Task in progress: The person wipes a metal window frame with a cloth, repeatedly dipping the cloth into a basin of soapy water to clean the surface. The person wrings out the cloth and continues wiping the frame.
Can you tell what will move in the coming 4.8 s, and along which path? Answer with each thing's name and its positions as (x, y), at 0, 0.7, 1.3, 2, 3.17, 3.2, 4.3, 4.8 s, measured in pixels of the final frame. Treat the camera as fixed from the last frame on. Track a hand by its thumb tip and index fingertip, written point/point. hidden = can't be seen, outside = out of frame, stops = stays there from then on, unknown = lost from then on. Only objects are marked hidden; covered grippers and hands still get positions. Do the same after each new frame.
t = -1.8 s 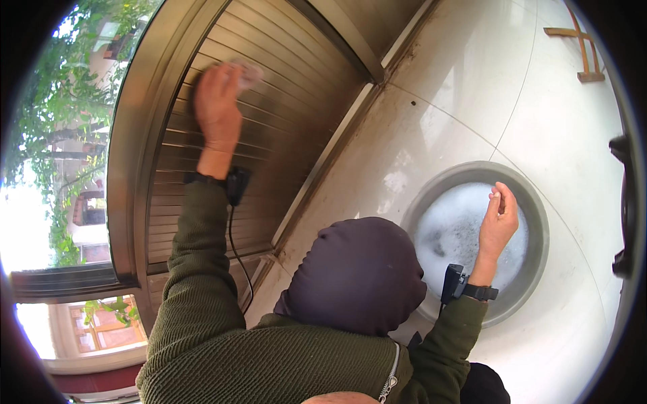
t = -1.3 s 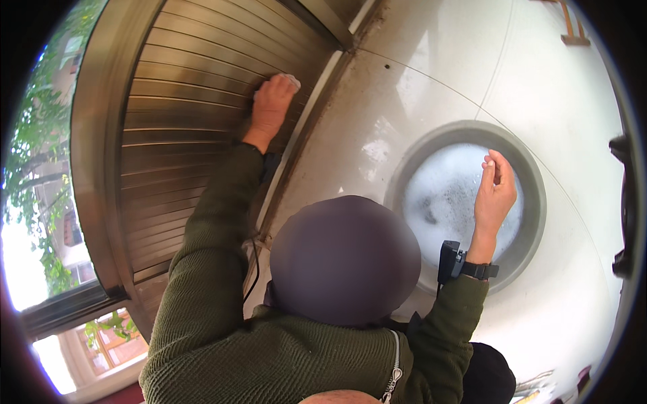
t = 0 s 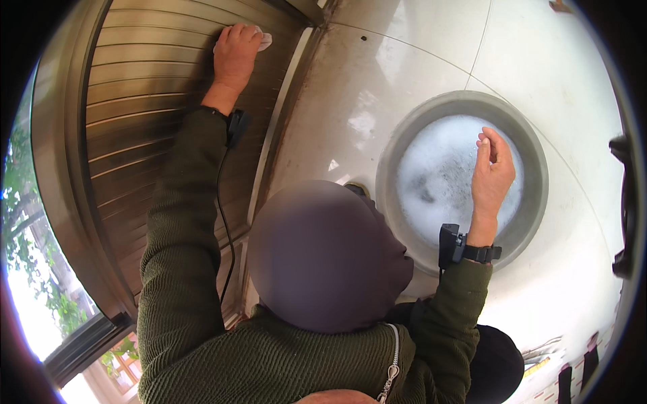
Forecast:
small pale pink cloth: (263, 40) (227, 75) (199, 108) (188, 258) (221, 226) (220, 228) (226, 224) (185, 224)
left hand: (257, 49)/(263, 41) (291, 49)/(297, 44) (194, 133)/(200, 115) (185, 275)/(180, 259) (220, 235)/(221, 224) (217, 236)/(218, 225) (222, 233)/(223, 224) (186, 237)/(181, 226)
right hand: (485, 141)/(484, 128) (489, 153)/(489, 141) (490, 132)/(486, 120) (491, 125)/(483, 112) (482, 158)/(481, 142) unknown

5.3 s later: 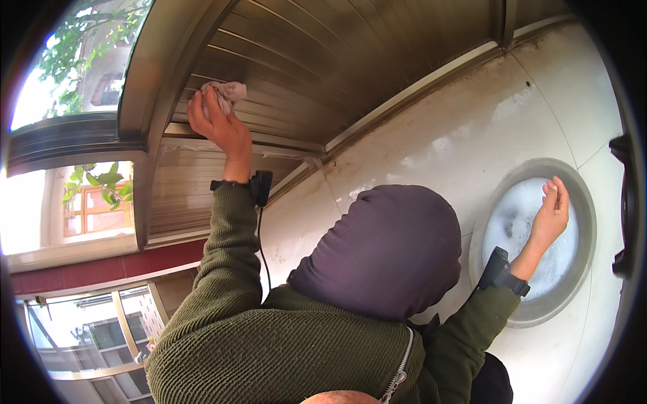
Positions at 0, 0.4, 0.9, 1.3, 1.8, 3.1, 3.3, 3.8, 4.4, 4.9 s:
small pale pink cloth: (227, 94) (213, 93) (288, 69) (288, 63) (337, 79) outside (390, 46) (408, 32) (406, 87) (429, 73)
left hand: (221, 109)/(215, 87) (206, 102)/(205, 81) (279, 75)/(288, 57) (276, 69)/(286, 54) (323, 80)/(336, 68) outside (377, 21)/(402, 17) (398, 6)/(423, 4) (410, 74)/(424, 71) (432, 70)/(439, 68)
right hand: (554, 186)/(554, 177) (552, 187)/(552, 177) (552, 190)/(553, 180) (555, 190)/(555, 181) (552, 191)/(553, 181) (556, 195)/(557, 186) (555, 193)/(555, 184) (552, 193)/(553, 185) (551, 206)/(553, 198) (548, 223)/(549, 215)

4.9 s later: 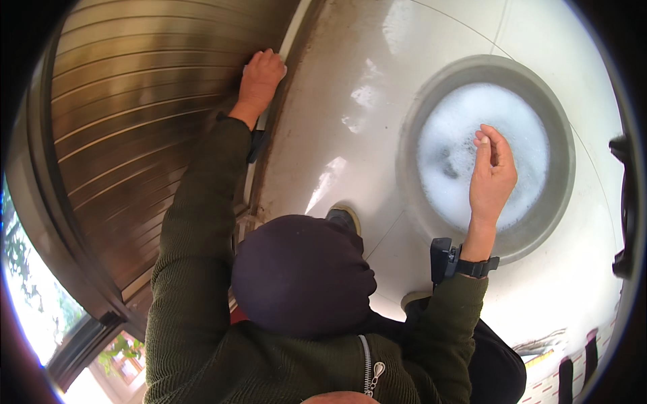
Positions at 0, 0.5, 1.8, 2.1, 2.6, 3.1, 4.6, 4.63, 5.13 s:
small pale pink cloth: (263, 80) (277, 51) outside (296, 2) (297, 12) (256, 136) (263, 105) (265, 103) (244, 191)
left hand: (269, 69)/(276, 59) (271, 47)/(273, 41) outside outside (298, 29)/(298, 22) (260, 156)/(262, 142) (269, 121)/(260, 111) (271, 112)/(262, 101) (250, 193)/(247, 188)
right hand: (486, 139)/(483, 127) (486, 155)/(486, 143) (490, 188)/(491, 176) (485, 188)/(485, 177) (489, 172)/(489, 160) (473, 131)/(468, 119) (477, 116)/(470, 102) stops

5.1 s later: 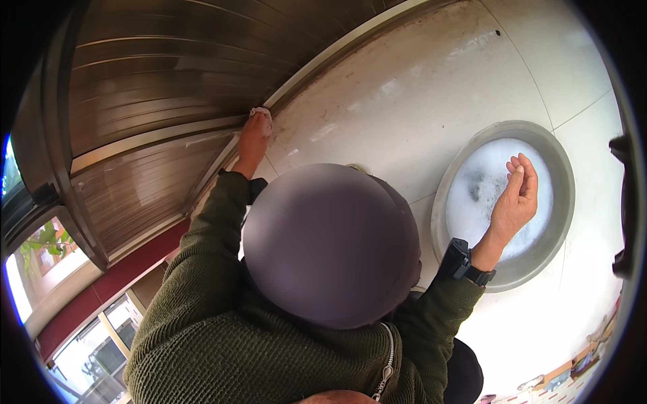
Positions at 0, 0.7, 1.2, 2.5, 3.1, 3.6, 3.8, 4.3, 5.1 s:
small pale pink cloth: (262, 117) (324, 66) (281, 116) (353, 110) (266, 122) (235, 124) (254, 116) (239, 115) (247, 121)
left hand: (266, 123)/(267, 116) (327, 74)/(328, 64) (279, 121)/(276, 107) (357, 110)/(363, 99) (260, 117)/(261, 111) (222, 119)/(227, 111) (247, 110)/(249, 103) (227, 111)/(233, 102) (237, 117)/(240, 111)
right hand: (520, 167)/(520, 155) (523, 168)/(523, 156) (521, 168)/(521, 154) (401, 151)/(402, 119) (424, 142)/(424, 120) (425, 144)/(425, 122) (425, 145)/(426, 123) (429, 142)/(430, 121) (438, 143)/(440, 122)

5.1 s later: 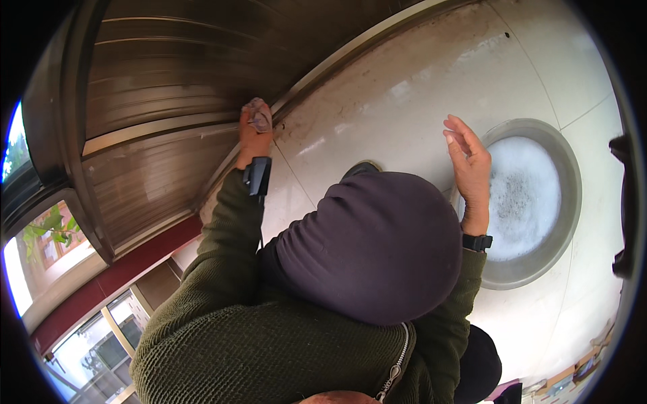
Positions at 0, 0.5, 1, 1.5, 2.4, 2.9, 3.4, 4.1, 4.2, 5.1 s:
small pale pink cloth: (259, 115) (285, 105) (275, 103) (251, 104) (250, 97) (289, 91) (306, 87) (276, 81) (298, 81) (298, 80)
left hand: (249, 110)/(252, 104) (276, 98)/(282, 94) (264, 95)/(270, 89) (237, 95)/(244, 89) (237, 87)/(243, 80) (276, 82)/(282, 75) (303, 79)/(308, 76) (263, 70)/(269, 64) (288, 70)/(293, 64) (287, 69)/(292, 66)

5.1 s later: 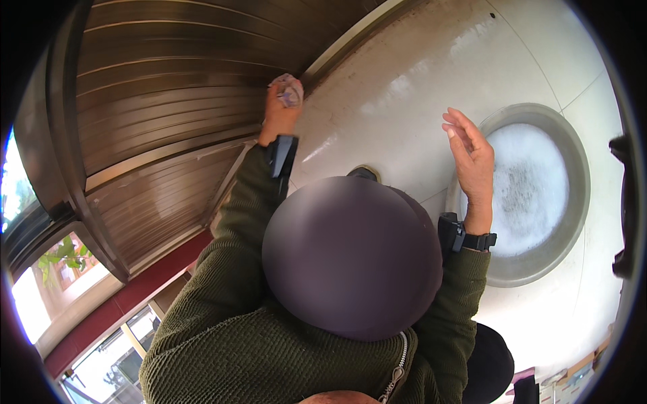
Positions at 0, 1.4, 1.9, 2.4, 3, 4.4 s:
small pale pink cloth: (288, 91) (246, 78) hidden hidden (281, 62) hidden
left hand: (276, 81)/(280, 77) (241, 90)/(247, 66) (304, 85)/(307, 79) (287, 83)/(294, 72) (274, 68)/(277, 57) (324, 56)/(329, 53)
right hand: (451, 131)/(451, 110) (443, 125)/(443, 104) (448, 127)/(448, 106) (450, 123)/(450, 101) (451, 121)/(452, 100) (464, 126)/(469, 103)

